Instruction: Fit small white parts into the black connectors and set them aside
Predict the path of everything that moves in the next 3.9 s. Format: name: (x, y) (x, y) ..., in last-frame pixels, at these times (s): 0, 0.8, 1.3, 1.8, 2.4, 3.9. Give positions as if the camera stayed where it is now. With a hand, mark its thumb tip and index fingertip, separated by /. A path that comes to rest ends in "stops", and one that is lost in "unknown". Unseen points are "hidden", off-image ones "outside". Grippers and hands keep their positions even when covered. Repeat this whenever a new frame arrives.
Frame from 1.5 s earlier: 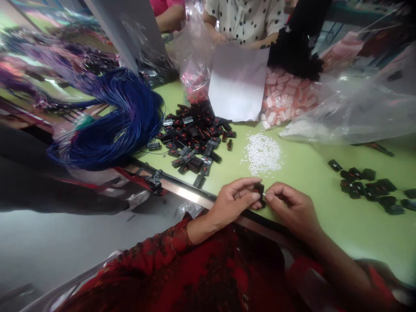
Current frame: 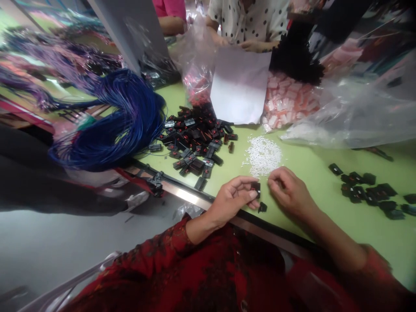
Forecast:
left hand: (259, 193)/(258, 182) (262, 197)/(259, 184) (263, 200)/(263, 186) (264, 199)/(263, 186) (264, 200)/(263, 186) (230, 146)/(234, 140)
right hand: (270, 181)/(270, 184) (265, 191)/(273, 186) (263, 195)/(268, 194) (265, 195)/(266, 196) (264, 197)/(267, 201) unknown

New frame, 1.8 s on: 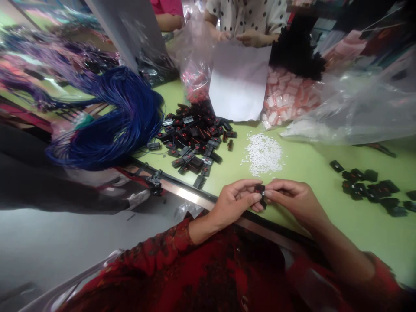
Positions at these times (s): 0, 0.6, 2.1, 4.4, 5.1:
white paper sheet: (239, 82) (239, 82) (239, 82) (250, 54) (248, 66)
left hand: (263, 197)/(262, 184) (263, 198)/(263, 184) (229, 144)/(232, 138) (235, 103)/(240, 100) (238, 102)/(249, 95)

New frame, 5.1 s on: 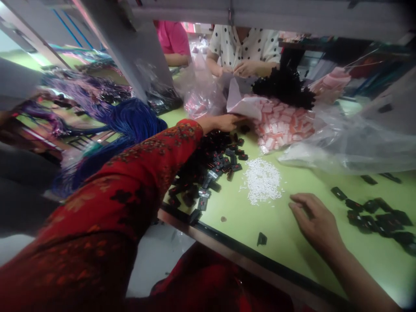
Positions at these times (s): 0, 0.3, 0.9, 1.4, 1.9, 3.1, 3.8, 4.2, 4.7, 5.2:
white paper sheet: (243, 102) (242, 105) (237, 114) (237, 114) (237, 114) hidden hidden hidden hidden hidden

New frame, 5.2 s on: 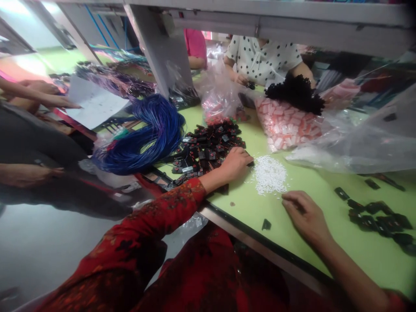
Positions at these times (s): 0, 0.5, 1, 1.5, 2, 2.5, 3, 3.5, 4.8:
black connector: (250, 163) (267, 189) (270, 227) (264, 212) (263, 205) (263, 207) (263, 205) (263, 208) (258, 202)
small white part: hidden hidden hidden hidden hidden hidden hidden (266, 214) (260, 204)
left hand: (247, 165)/(253, 165) (268, 197)/(265, 186) (272, 225)/(265, 221) (266, 212)/(266, 206) (264, 208)/(264, 198) (265, 207)/(264, 199) (265, 208)/(263, 199) (265, 213)/(264, 201) (259, 204)/(258, 197)
right hand: (286, 201)/(283, 198) (278, 206)/(280, 191) (273, 234)/(271, 220) (284, 204)/(284, 200) (284, 200)/(281, 200) (280, 202)/(280, 207) (271, 210)/(271, 217) (271, 212)/(270, 217) (265, 195)/(266, 199)

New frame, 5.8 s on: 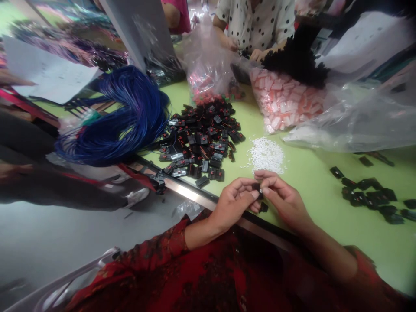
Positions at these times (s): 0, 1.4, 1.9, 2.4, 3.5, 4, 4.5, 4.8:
black connector: (258, 191) (260, 192) (265, 199) hidden (338, 190) stops
left hand: (262, 192)/(258, 186) (262, 197)/(261, 183) (267, 209)/(272, 193) (227, 179)/(226, 172) (258, 193)/(259, 180) (267, 197)/(266, 179) (260, 189)/(262, 182) (260, 188)/(262, 182)
right hand: (263, 188)/(263, 191) (264, 194)/(263, 195) (265, 200)/(265, 199) (327, 187)/(331, 185) (275, 180)/(276, 184) (266, 190)/(268, 192) (269, 189)/(273, 186) (269, 189)/(276, 183)

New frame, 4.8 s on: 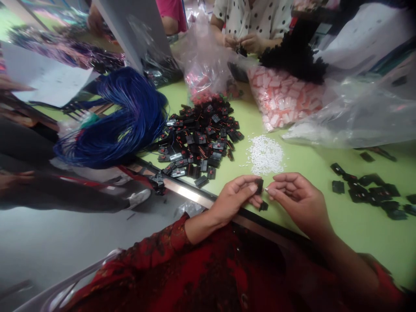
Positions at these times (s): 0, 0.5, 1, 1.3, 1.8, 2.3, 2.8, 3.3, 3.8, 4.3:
black connector: (259, 186) (259, 186) (262, 198) (262, 202) (257, 188) (258, 188) (257, 186) (237, 169) (244, 177) (249, 182)
small white part: (266, 189) (265, 192) (263, 192) (261, 191) (259, 191) (260, 192) (259, 189) (240, 171) (246, 179) (252, 184)
left hand: (259, 186)/(261, 180) (258, 192)/(262, 179) (263, 203)/(266, 192) (266, 206)/(267, 197) (260, 191)/(258, 182) (261, 190)/(259, 183) (259, 187)/(257, 181) (240, 171)/(238, 165) (246, 178)/(244, 171) (252, 184)/(250, 176)
right hand: (268, 188)/(275, 181) (267, 190)/(273, 183) (264, 201)/(270, 198) (265, 204)/(268, 205) (265, 175)/(267, 179) (267, 183)/(266, 191) (267, 184)/(263, 189) (265, 179)/(264, 182) stops

